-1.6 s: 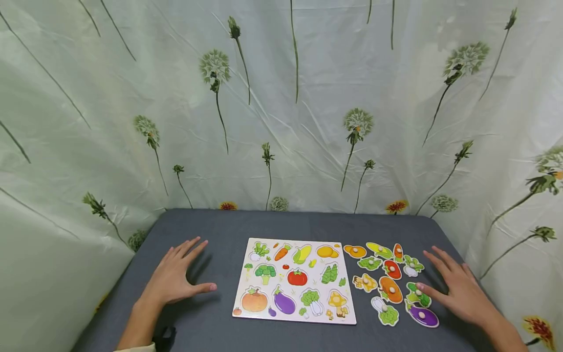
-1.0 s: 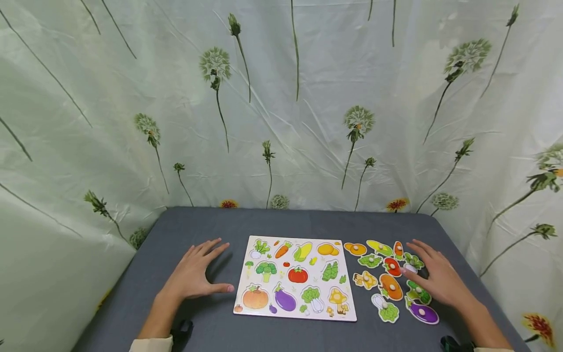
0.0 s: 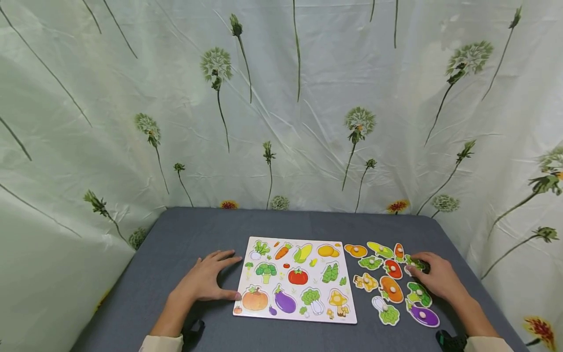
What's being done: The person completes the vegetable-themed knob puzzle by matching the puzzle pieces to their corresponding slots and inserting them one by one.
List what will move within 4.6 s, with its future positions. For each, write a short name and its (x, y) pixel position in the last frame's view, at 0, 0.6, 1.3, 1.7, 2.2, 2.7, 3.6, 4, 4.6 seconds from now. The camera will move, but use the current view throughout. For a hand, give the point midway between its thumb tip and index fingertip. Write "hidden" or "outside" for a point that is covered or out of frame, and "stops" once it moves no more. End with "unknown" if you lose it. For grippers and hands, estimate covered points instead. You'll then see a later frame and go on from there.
white radish puzzle piece: (414, 265) (412, 266) (411, 264) (400, 256) (375, 248) (353, 243) (306, 237) (290, 239) (266, 245)
right hand: (409, 266) (412, 268) (414, 267) (402, 260) (378, 251) (354, 245) (305, 240) (289, 241) (265, 246)

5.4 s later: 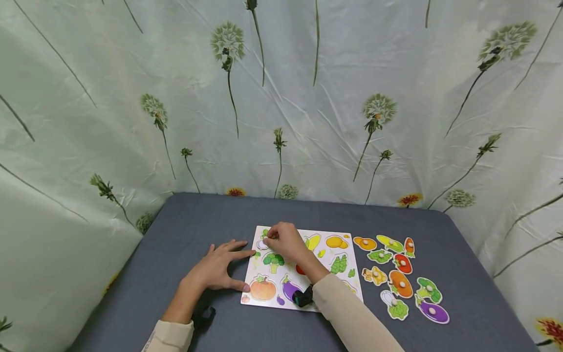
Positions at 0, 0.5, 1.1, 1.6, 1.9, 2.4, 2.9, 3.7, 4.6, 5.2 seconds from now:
right hand: (262, 241) (261, 242) (262, 243) (264, 243) (274, 241) (302, 238) (336, 233) (390, 240) (411, 248) (414, 248)

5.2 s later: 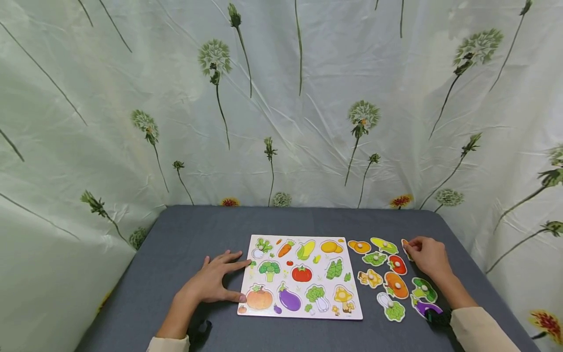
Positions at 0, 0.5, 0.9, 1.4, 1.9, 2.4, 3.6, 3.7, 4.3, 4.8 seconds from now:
orange carrot puzzle piece: (406, 248) (400, 241) (394, 239) (383, 236) (367, 232) (347, 230) (315, 232) (312, 233) (293, 238) (283, 245)
right hand: (408, 248) (402, 243) (396, 240) (384, 237) (367, 232) (347, 230) (313, 232) (309, 233) (290, 239) (281, 246)

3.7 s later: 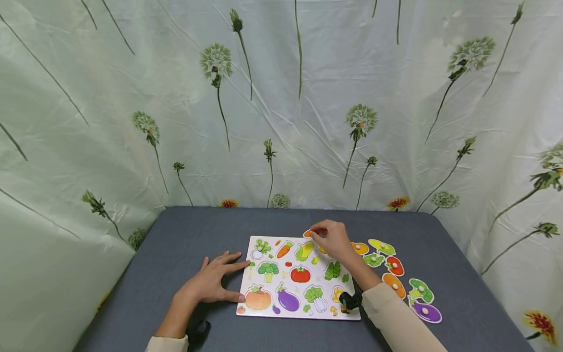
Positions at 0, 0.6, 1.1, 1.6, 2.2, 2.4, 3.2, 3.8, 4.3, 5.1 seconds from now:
orange carrot puzzle piece: (311, 234) (292, 238) (282, 246) stops
right hand: (308, 234) (289, 240) (279, 247) (278, 250) (277, 253) (278, 252) (295, 245) (317, 243) (343, 240) (369, 244)

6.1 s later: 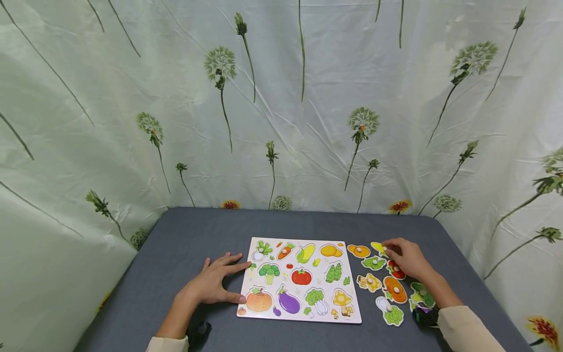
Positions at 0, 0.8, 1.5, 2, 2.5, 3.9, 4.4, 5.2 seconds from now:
yellow corn puzzle piece: (382, 249) (382, 249) (382, 247) (371, 244) (355, 243) (309, 249) (304, 254) (303, 255)
right hand: (383, 251) (384, 250) (381, 248) (371, 246) (356, 244) (309, 249) (303, 255) (303, 256)

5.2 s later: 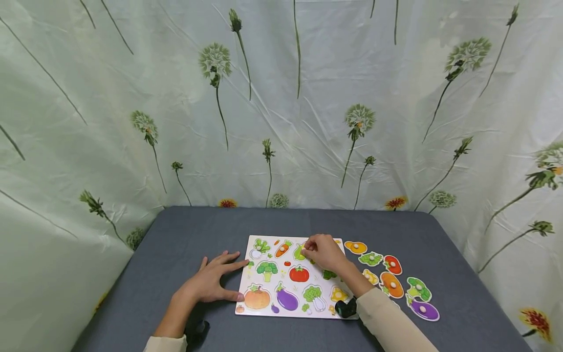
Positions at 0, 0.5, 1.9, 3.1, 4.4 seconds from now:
right hand: (301, 254) (300, 254) (354, 242) (352, 249) (356, 242)

